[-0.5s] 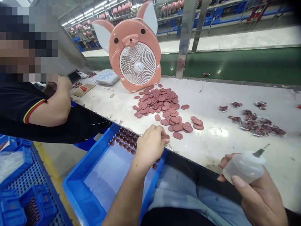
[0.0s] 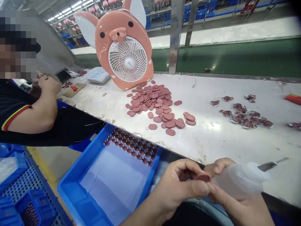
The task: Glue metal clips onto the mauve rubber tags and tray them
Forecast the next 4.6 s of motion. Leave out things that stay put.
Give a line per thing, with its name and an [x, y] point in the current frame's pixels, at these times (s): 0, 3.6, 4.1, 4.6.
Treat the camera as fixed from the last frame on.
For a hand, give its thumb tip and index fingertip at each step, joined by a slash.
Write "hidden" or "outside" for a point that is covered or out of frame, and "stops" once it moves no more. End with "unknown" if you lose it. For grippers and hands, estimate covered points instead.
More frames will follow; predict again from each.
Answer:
translucent glue bottle: [239, 181] [223, 141] [210, 136] [210, 136]
mauve oval rubber tag: [203, 178] hidden hidden [195, 168]
right hand: [206, 179]/[215, 175] [225, 154]/[220, 131] [286, 112]/[291, 108] outside/[277, 129]

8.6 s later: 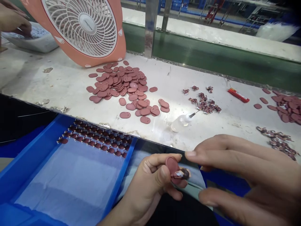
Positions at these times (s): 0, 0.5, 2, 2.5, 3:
mauve oval rubber tag: [174, 170] [159, 172] [57, 148] [59, 147] [54, 137]
small metal clip: [181, 174] [164, 174] [59, 146] [62, 146] [50, 136]
left hand: [170, 167]/[179, 164] [154, 166]/[169, 163] [63, 145]/[60, 145] [66, 143]/[62, 144] [100, 127]/[96, 120]
right hand: [201, 185]/[186, 164] [175, 182]/[162, 170] unknown

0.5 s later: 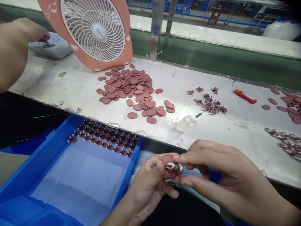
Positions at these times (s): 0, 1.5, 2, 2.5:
mauve oval rubber tag: [169, 166] [68, 146] [70, 145] [70, 134]
small metal clip: [174, 168] [70, 144] [72, 144] [67, 133]
left hand: [163, 162]/[177, 160] [73, 143]/[70, 143] [76, 142]/[72, 142] [110, 126]/[106, 119]

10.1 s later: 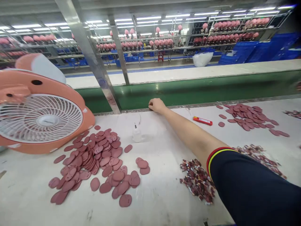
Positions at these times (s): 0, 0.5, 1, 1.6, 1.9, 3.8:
small metal clip: hidden hidden [193, 210] outside outside outside
right hand: [147, 108]/[148, 104] [184, 173]/[182, 169] [195, 216]/[190, 209] outside outside unknown

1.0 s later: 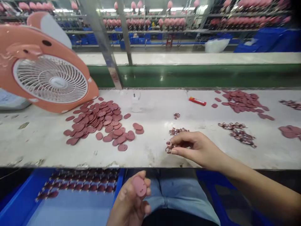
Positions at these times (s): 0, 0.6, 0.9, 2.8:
mauve oval rubber tag: [139, 186] [148, 202] [148, 203] [143, 206]
small metal clip: [169, 148] [155, 196] [154, 199] [151, 221]
left hand: [134, 183]/[141, 174] [144, 197]/[155, 203] [144, 195]/[154, 207] [142, 207]/[152, 200]
right hand: [169, 149]/[168, 148] [158, 202]/[151, 200] [158, 204]/[152, 203] outside/[149, 224]

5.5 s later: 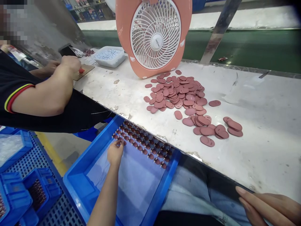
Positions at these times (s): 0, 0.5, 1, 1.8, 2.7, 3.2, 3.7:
translucent glue bottle: [241, 90] [241, 90] [241, 90] [241, 90] [241, 90] [238, 91] outside
mauve oval rubber tag: [119, 144] [118, 143] hidden hidden hidden [139, 156] [139, 156]
mauve oval rubber tag: [207, 141] [207, 141] [207, 141] [218, 165] [278, 215] [235, 200] [236, 195]
small metal clip: [120, 143] [119, 142] hidden hidden hidden [136, 154] [136, 154]
small metal clip: [223, 60] [223, 60] [223, 60] [271, 59] outside stops
left hand: [123, 142]/[120, 141] [122, 141]/[119, 141] [129, 137]/[121, 133] [206, 163]/[221, 168] outside/[274, 192] [247, 213]/[228, 179] [249, 203]/[230, 178]

